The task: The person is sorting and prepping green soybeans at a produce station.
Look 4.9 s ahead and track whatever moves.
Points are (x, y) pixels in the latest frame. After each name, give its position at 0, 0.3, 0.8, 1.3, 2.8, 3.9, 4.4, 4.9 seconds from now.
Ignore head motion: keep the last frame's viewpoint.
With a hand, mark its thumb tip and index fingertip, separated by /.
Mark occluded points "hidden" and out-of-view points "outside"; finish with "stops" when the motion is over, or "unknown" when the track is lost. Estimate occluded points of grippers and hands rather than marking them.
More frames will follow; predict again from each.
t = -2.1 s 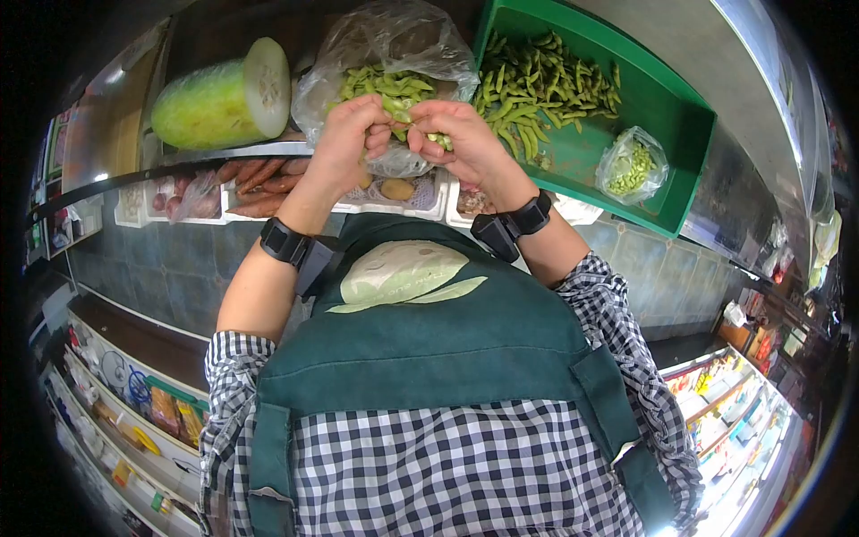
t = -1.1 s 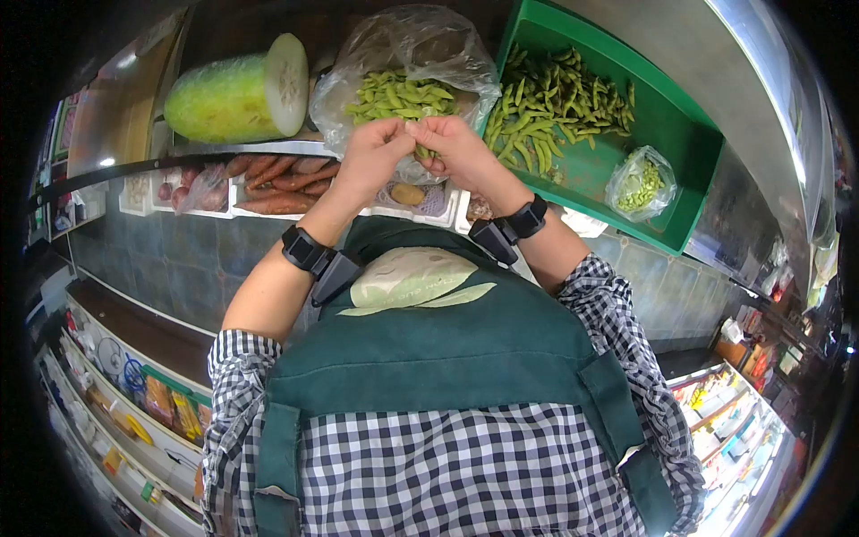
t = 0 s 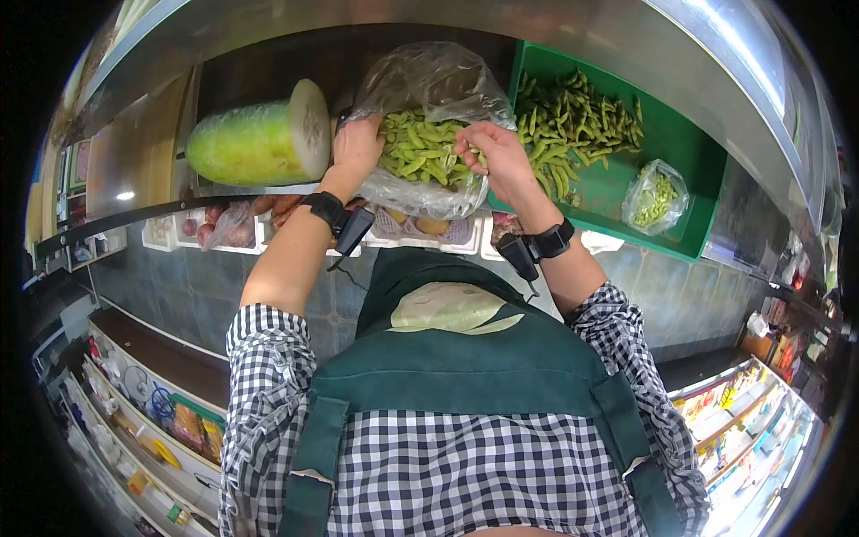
handful of shelled soybeans: (478, 158) (461, 173) (456, 182) (461, 182) hidden hidden hidden (470, 189)
left hand: (377, 131)/(378, 121) (373, 134)/(367, 128) (373, 140)/(371, 134) (378, 141)/(372, 133) (418, 156)/(423, 154) (422, 160)/(423, 170) (433, 171)/(433, 181) (429, 147)/(425, 159)
right hand: (468, 129)/(460, 132) (446, 140)/(436, 152) (441, 154)/(432, 165) (445, 151)/(435, 161) (447, 172)/(461, 167) (440, 171)/(450, 178) (441, 159)/(436, 177) (462, 164)/(455, 173)

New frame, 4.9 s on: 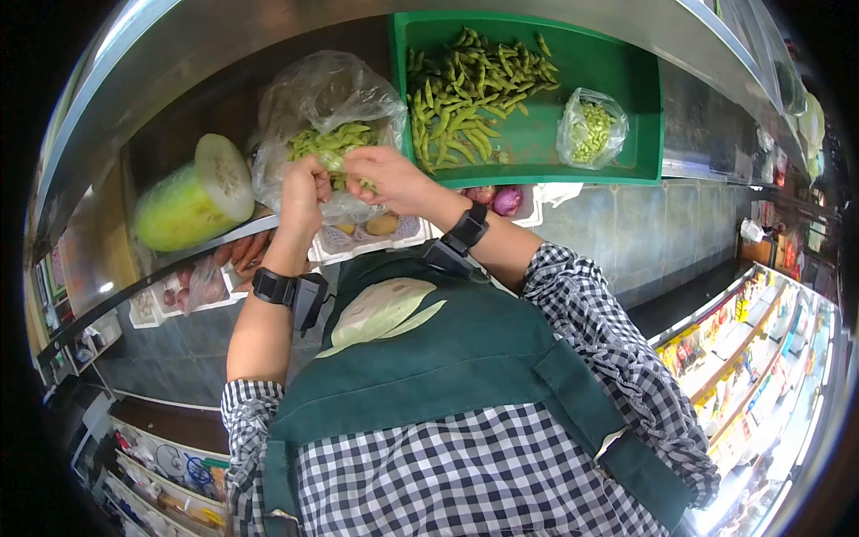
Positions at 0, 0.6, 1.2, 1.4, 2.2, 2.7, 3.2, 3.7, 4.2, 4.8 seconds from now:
green soybean pod: hidden hidden hidden hidden (356, 159) (322, 170) (309, 166) (318, 168) (326, 169) hidden
handful of shelled soybeans: (365, 184) (600, 113) hidden hidden hidden hidden hidden hidden hidden hidden
left hand: (319, 158)/(317, 170) (333, 173)/(336, 167) (336, 185)/(339, 181) (331, 188)/(333, 184) (362, 156)/(363, 170) (315, 165)/(328, 172) (294, 168)/(307, 182) (326, 181)/(330, 179) (313, 165)/(321, 178) (306, 155)/(313, 167)
right hand: (349, 163)/(345, 174) (619, 100)/(606, 101) (466, 119)/(467, 107) (465, 144)/(466, 131) (374, 170)/(373, 160) (326, 176)/(312, 168) (309, 161)/(327, 173) (313, 170)/(319, 174) (330, 165)/(334, 172) (423, 109)/(421, 107)

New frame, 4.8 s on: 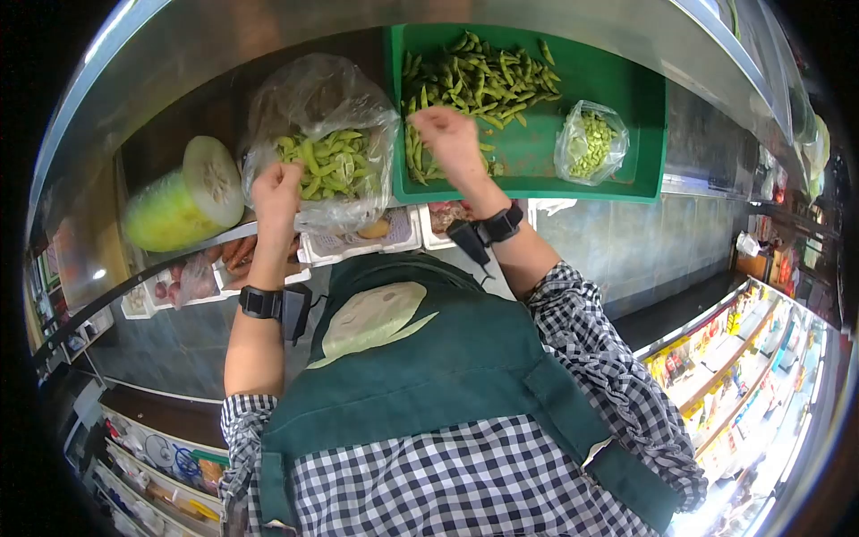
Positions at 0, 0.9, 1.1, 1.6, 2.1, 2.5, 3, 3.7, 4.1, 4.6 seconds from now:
green soybean pod: hidden (362, 167) (349, 170) (330, 175) (326, 182) (333, 194) (328, 181) hidden hidden hidden
left hand: (296, 162)/(302, 175) (352, 153)/(355, 170) (340, 159)/(342, 173) (323, 174)/(335, 182) (318, 181)/(319, 188) (319, 179)/(326, 185) (310, 166)/(317, 170) (332, 177)/(332, 159) (350, 184)/(353, 164) (345, 166)/(353, 160)
right hand: (417, 118)/(415, 116) (366, 176)/(370, 159) (355, 177)/(369, 170) (347, 182)/(360, 177) (326, 175)/(344, 191) (323, 176)/(335, 197) (340, 173)/(327, 180) (431, 113)/(432, 105) (424, 111)/(428, 101) (360, 163)/(374, 167)

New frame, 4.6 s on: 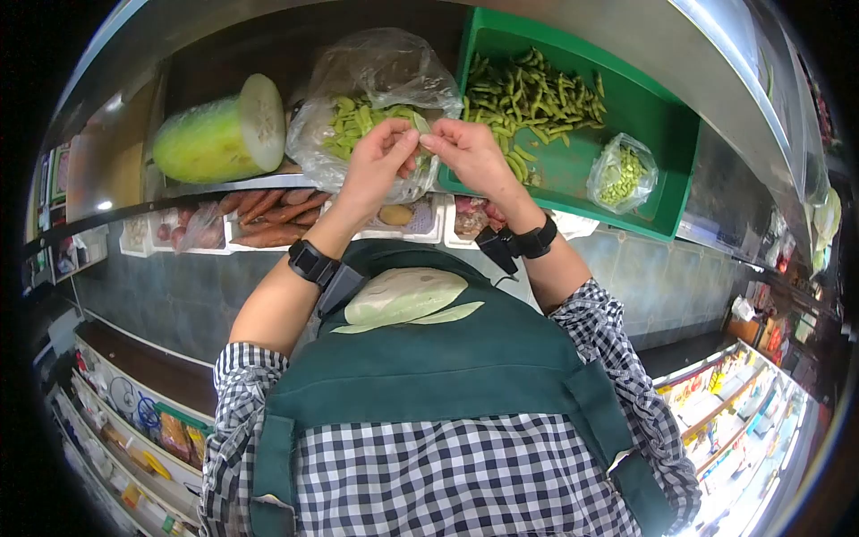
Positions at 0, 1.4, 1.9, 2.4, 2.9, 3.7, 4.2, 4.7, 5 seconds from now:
green soybean pod: (420, 128) (385, 151) (382, 154) hidden hidden hidden hidden hidden hidden
green soybean pod: hidden hidden hidden hidden hidden (397, 152) (394, 141) (391, 136) (396, 154)
left hand: (413, 133)/(420, 130) (377, 146)/(375, 155) (379, 153)/(369, 167) (369, 127)/(375, 137) (424, 135)/(432, 145) (386, 148)/(387, 156) (386, 141)/(383, 155) (379, 145)/(383, 153) (385, 150)/(386, 157)
right hand: (427, 135)/(436, 143) (386, 146)/(399, 162) (384, 144)/(391, 166) (487, 125)/(487, 117) (462, 137)/(473, 129) (416, 168)/(419, 160) (421, 166)/(410, 143) (397, 154)/(403, 160) (397, 151)/(401, 161)

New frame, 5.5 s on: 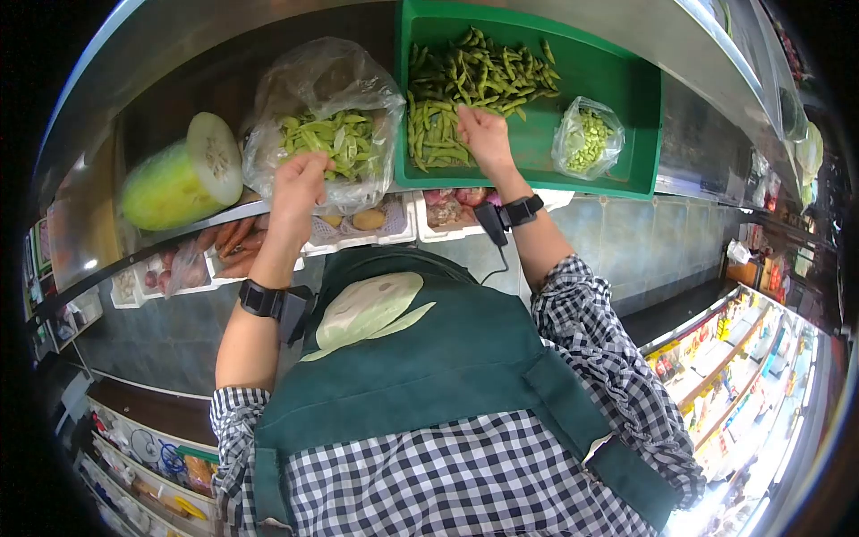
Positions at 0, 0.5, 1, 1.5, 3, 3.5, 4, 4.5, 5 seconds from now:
green soybean pod: hidden hidden (379, 146) (351, 153) (338, 154) hidden hidden hidden hidden
left hand: (322, 151)/(330, 164) (366, 158)/(371, 165) (368, 146)/(372, 144) (341, 153)/(344, 149) (326, 148)/(332, 155) (322, 142)/(322, 155) (366, 152)/(367, 153) (361, 164)/(365, 161) (370, 176)/(374, 173)
right hand: (454, 111)/(450, 122) (456, 108)/(464, 107) (388, 155)/(390, 141) (362, 161)/(373, 154) (346, 148)/(350, 164) (448, 117)/(449, 124) (457, 116)/(464, 117) (451, 136)/(452, 133) (433, 149)/(435, 148)

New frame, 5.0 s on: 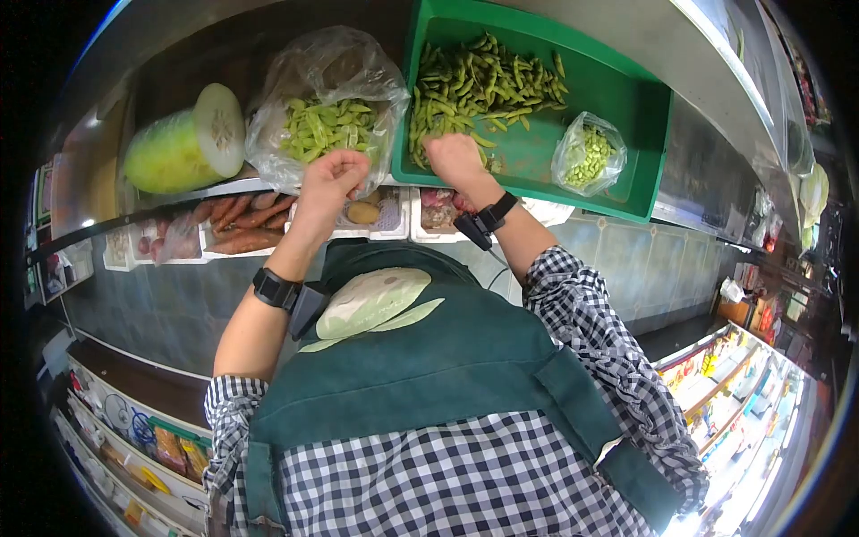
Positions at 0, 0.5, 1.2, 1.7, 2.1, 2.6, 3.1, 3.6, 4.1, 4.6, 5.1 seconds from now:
green soybean pod: hidden (391, 155) (319, 156) (289, 166) (285, 169) (354, 177) hidden hidden hidden hidden hidden
green soybean pod: hidden hidden hidden hidden hidden hidden hidden hidden (485, 115) (437, 141) (382, 150)
handful of shelled soybeans: hidden hidden hidden hidden hidden hidden (505, 161) (597, 146) hidden hidden hidden
left hand: (364, 164)/(368, 162) (381, 152)/(383, 150) (309, 153)/(318, 152) (286, 165)/(283, 166) (282, 165)/(278, 170) (350, 165)/(349, 172) (329, 130)/(317, 112) (453, 92)/(450, 79) (479, 115)/(483, 108) (432, 142)/(428, 137) (372, 150)/(373, 150)
right hand: (432, 147)/(434, 147) (401, 157)/(404, 151) (332, 164)/(338, 162) (303, 175)/(308, 174) (289, 175)/(304, 173) (361, 174)/(371, 187) (505, 133)/(493, 136) (610, 134)/(601, 131) (608, 141)/(606, 131) (450, 155)/(458, 147) (397, 158)/(404, 154)

